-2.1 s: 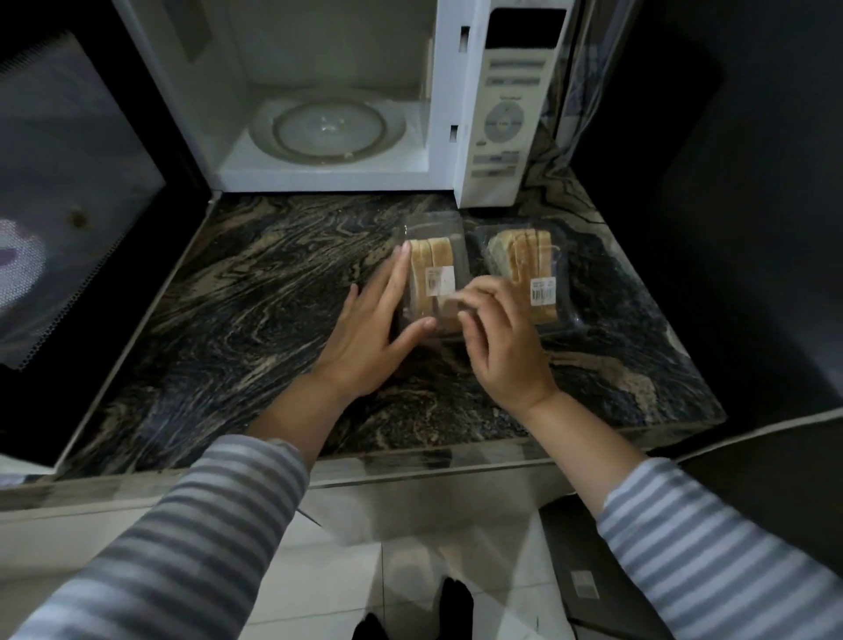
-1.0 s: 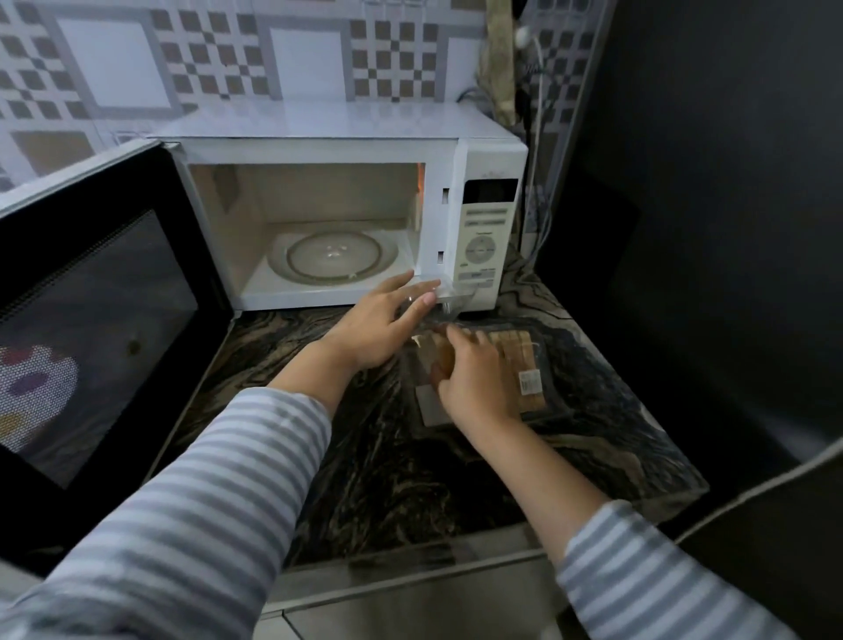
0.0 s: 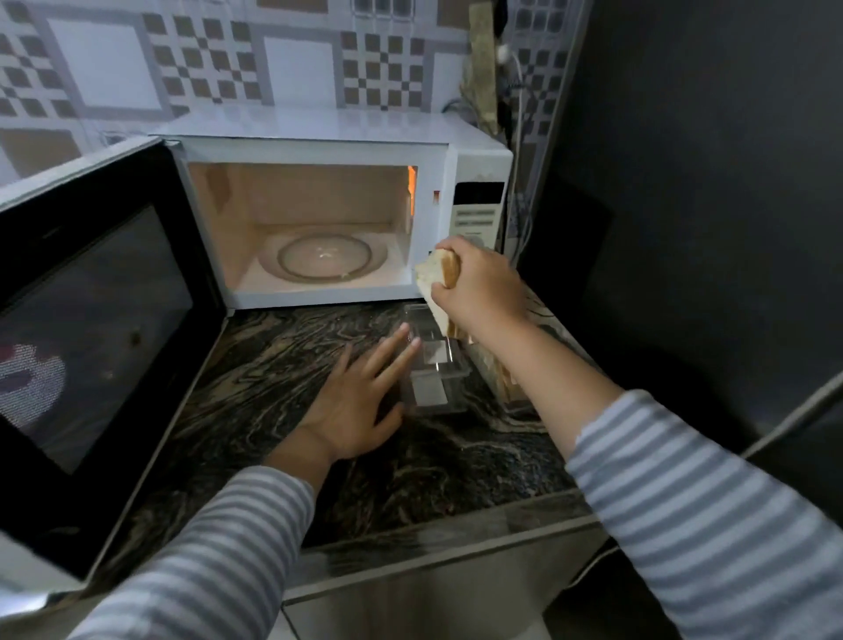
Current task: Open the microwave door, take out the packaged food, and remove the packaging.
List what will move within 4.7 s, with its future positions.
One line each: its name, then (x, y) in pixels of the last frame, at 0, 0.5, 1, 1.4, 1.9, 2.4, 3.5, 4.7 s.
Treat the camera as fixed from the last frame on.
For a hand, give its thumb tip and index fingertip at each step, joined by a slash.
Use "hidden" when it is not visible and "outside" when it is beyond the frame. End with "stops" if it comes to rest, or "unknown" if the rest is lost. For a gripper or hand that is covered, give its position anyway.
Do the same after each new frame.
triangular sandwich: (440, 285) (340, 255) (289, 232) (293, 233) (302, 241) stops
triangular sandwich: (501, 373) (501, 373) (501, 373) (501, 373) (501, 373) (501, 373) (513, 362) (522, 365)
clear plastic sandwich container: (504, 377) hidden hidden hidden hidden (526, 369) (542, 375) (552, 376)
left hand: (402, 404)/(418, 340) (302, 343)/(284, 317) (298, 341)/(282, 316) (299, 343)/(283, 319) (343, 317)/(339, 308) (499, 342)/(492, 312) (535, 408)/(497, 364) (534, 413)/(509, 364)
right hand: (436, 282)/(434, 250) (328, 244)/(324, 225) (287, 232)/(287, 219) (279, 244)/(295, 201) (379, 276)/(377, 264) (532, 367)/(521, 357) (550, 404)/(544, 411) (560, 398)/(551, 405)

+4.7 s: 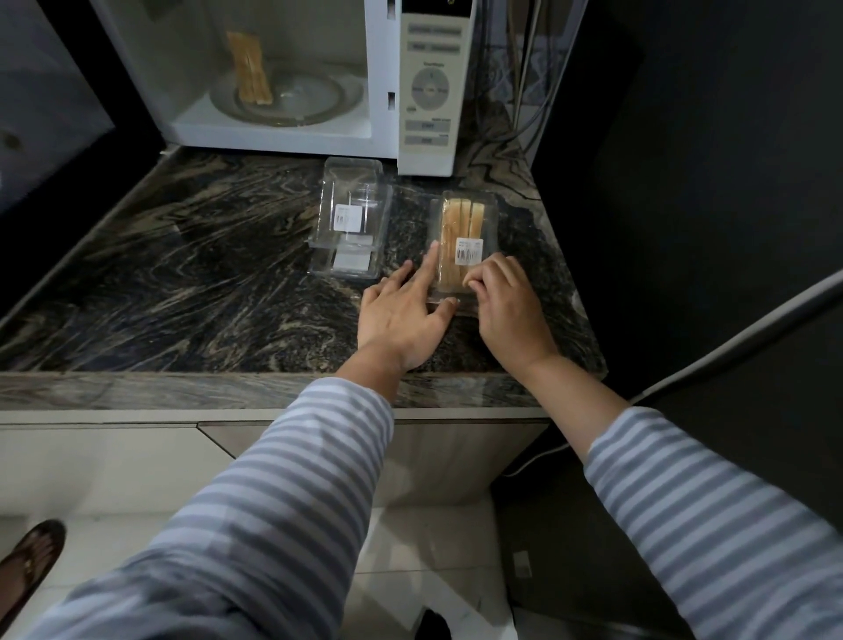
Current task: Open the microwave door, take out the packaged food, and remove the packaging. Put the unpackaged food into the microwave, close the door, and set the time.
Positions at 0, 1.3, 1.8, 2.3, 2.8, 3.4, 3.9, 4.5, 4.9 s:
triangular sandwich: (460, 240) (452, 231) (511, 242) (531, 217) (384, 110) (282, 62) (285, 56) (291, 72) (291, 72)
clear plastic sandwich container: (462, 245) (470, 189) (464, 226) (459, 240) stops
left hand: (449, 291)/(434, 232) (459, 192)/(479, 171) (453, 185)/(468, 174) (446, 290)/(464, 267) (299, 217)/(299, 200) (238, 195)/(228, 175) (227, 187)/(228, 162) (231, 189)/(234, 169) (284, 186)/(280, 166)
right hand: (478, 277)/(472, 285) (443, 225)/(456, 211) (505, 255)/(533, 196) (531, 230)/(568, 161) (382, 118)/(396, 38) (273, 62)/(292, 17) (275, 58)/(290, 27) (283, 78)/(296, 66) (321, 158)/(337, 125)

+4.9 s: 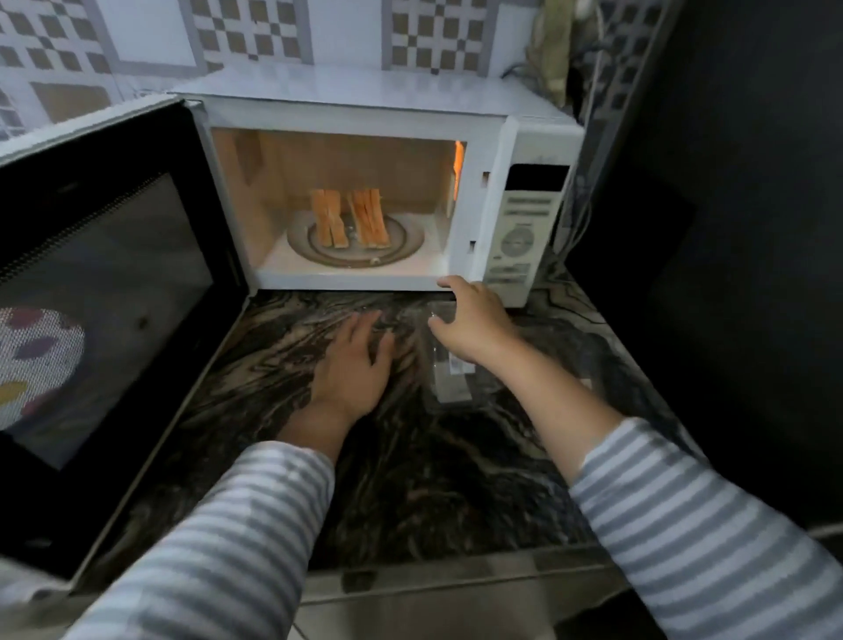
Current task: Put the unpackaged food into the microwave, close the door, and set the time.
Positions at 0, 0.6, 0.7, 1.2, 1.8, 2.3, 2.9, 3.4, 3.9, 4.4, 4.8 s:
clear plastic sandwich container: (454, 364) (445, 357) (444, 356) (436, 357) (423, 369) (424, 370) (429, 369) (429, 369) (429, 369) (429, 369) (426, 351)
clear plastic sandwich container: (569, 363) (569, 363) (569, 363) (569, 363) (569, 363) (569, 363) (555, 382) (547, 376) (535, 376) (535, 364) (534, 357)
left hand: (388, 334)/(375, 311) (426, 393)/(421, 358) (422, 393)/(418, 361) (413, 397)/(413, 377) (411, 411)/(397, 357) (409, 402)/(406, 366) (507, 388)/(506, 349) (538, 417)/(524, 371) (526, 413)/(508, 373) (460, 355)/(432, 309) (462, 371)/(428, 312)
right hand: (431, 310)/(438, 276) (464, 390)/(467, 377) (469, 388)/(469, 377) (470, 398)/(469, 380) (455, 411)/(442, 367) (443, 412)/(446, 372) (574, 374)/(562, 353) (585, 421)/(576, 390) (566, 422)/(564, 388) (508, 367)/(544, 313) (510, 366)/(544, 315)

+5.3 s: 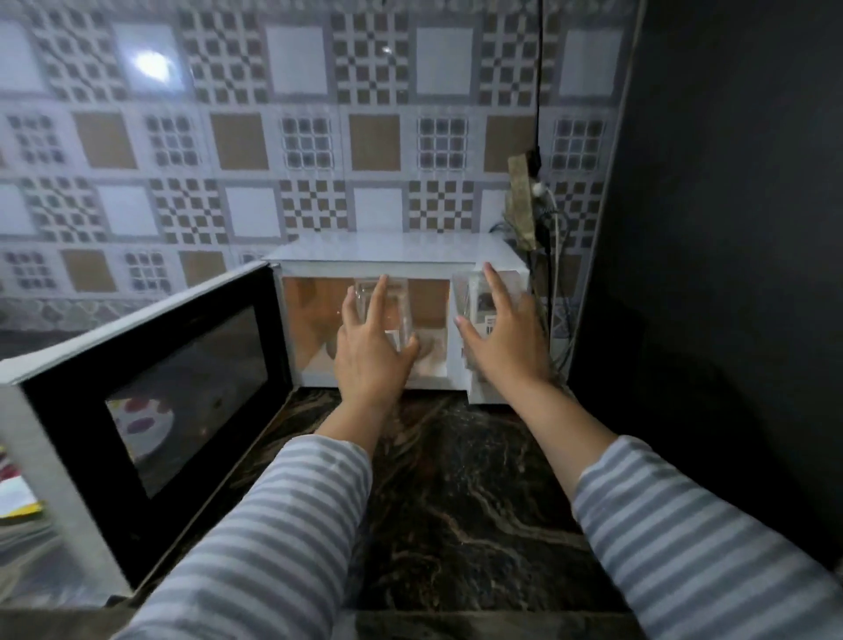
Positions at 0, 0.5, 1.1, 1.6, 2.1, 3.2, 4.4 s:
clear plastic sandwich container: (383, 314) (358, 206) (364, 226) (359, 231) stops
clear plastic sandwich container: (482, 310) (429, 202) (417, 226) stops
microwave door with dark window: (184, 402) (184, 402) (184, 402) (184, 402) (184, 402) (299, 397) (355, 348)
left hand: (418, 332)/(383, 274) (381, 216)/(353, 170) (382, 231)/(358, 199) (364, 246)/(342, 220) (271, 295)/(254, 255) (128, 328)/(186, 334) (439, 310)/(430, 268)
right hand: (459, 311)/(491, 257) (407, 201)/(434, 162) (396, 225)/(419, 198) (394, 250)/(413, 238) (315, 317)/(351, 294) (49, 398)/(145, 348) (470, 304)/(483, 265)

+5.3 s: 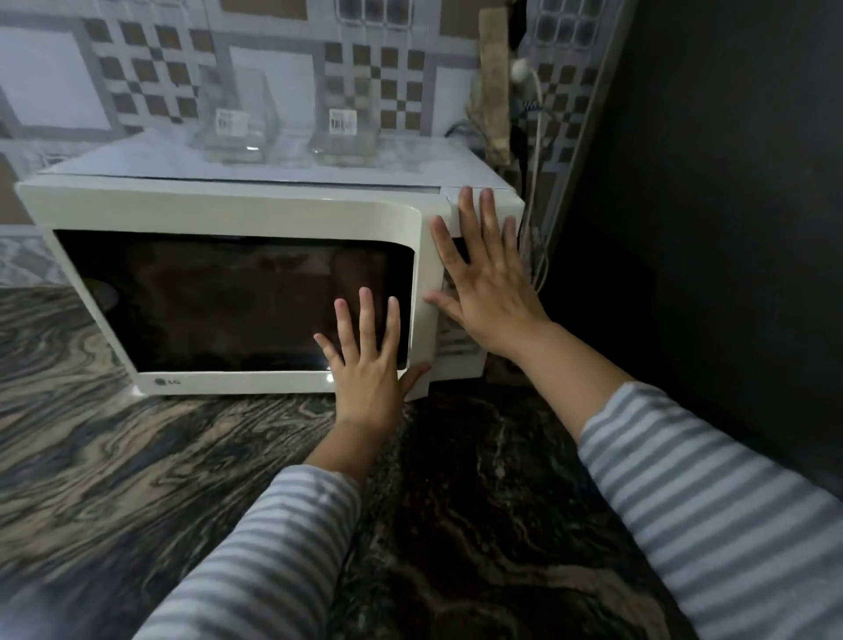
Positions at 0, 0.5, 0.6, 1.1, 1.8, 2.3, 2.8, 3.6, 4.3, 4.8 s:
left hand: (426, 358)/(386, 299) (424, 352)/(384, 291) (424, 352)/(384, 291) (420, 351)/(391, 297) (436, 435)/(399, 395) (437, 435)/(401, 394) (437, 435)/(399, 392) (427, 439)/(398, 400) stops
right hand: (423, 288)/(441, 208) (421, 299)/(443, 228) (420, 298)/(442, 228) (429, 317)/(437, 252) (448, 385)/(463, 335) (458, 370)/(478, 314) (446, 362)/(470, 309) (449, 439)/(458, 404) stops

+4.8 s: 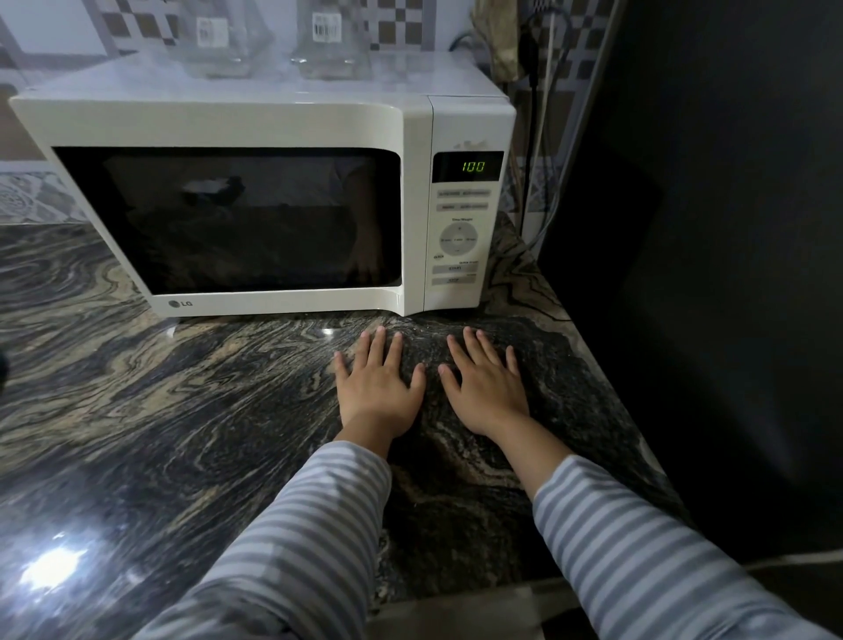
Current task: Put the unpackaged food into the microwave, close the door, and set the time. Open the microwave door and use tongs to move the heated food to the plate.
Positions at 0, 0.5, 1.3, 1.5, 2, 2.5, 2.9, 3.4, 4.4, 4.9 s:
microwave door with dark window: (236, 216) (236, 216) (236, 216) (236, 216) (236, 216) (236, 216) (239, 215) (238, 223) (171, 249) outside
left hand: (419, 360)/(396, 325) (420, 359)/(396, 324) (421, 357)/(398, 324) (418, 362)/(398, 327) (415, 296)/(391, 233) (421, 223)/(405, 143) (411, 238)/(409, 144) (411, 254)/(406, 158) (265, 158)/(243, 92) (5, 217)/(55, 146)
right hand: (442, 362)/(452, 330) (442, 328)/(459, 279) (440, 311)/(461, 264) (439, 341)/(453, 301) (450, 306)/(460, 255) (433, 244)/(443, 163) (439, 247)/(445, 162) (451, 243)/(445, 164) (319, 177)/(368, 110) outside/(103, 201)

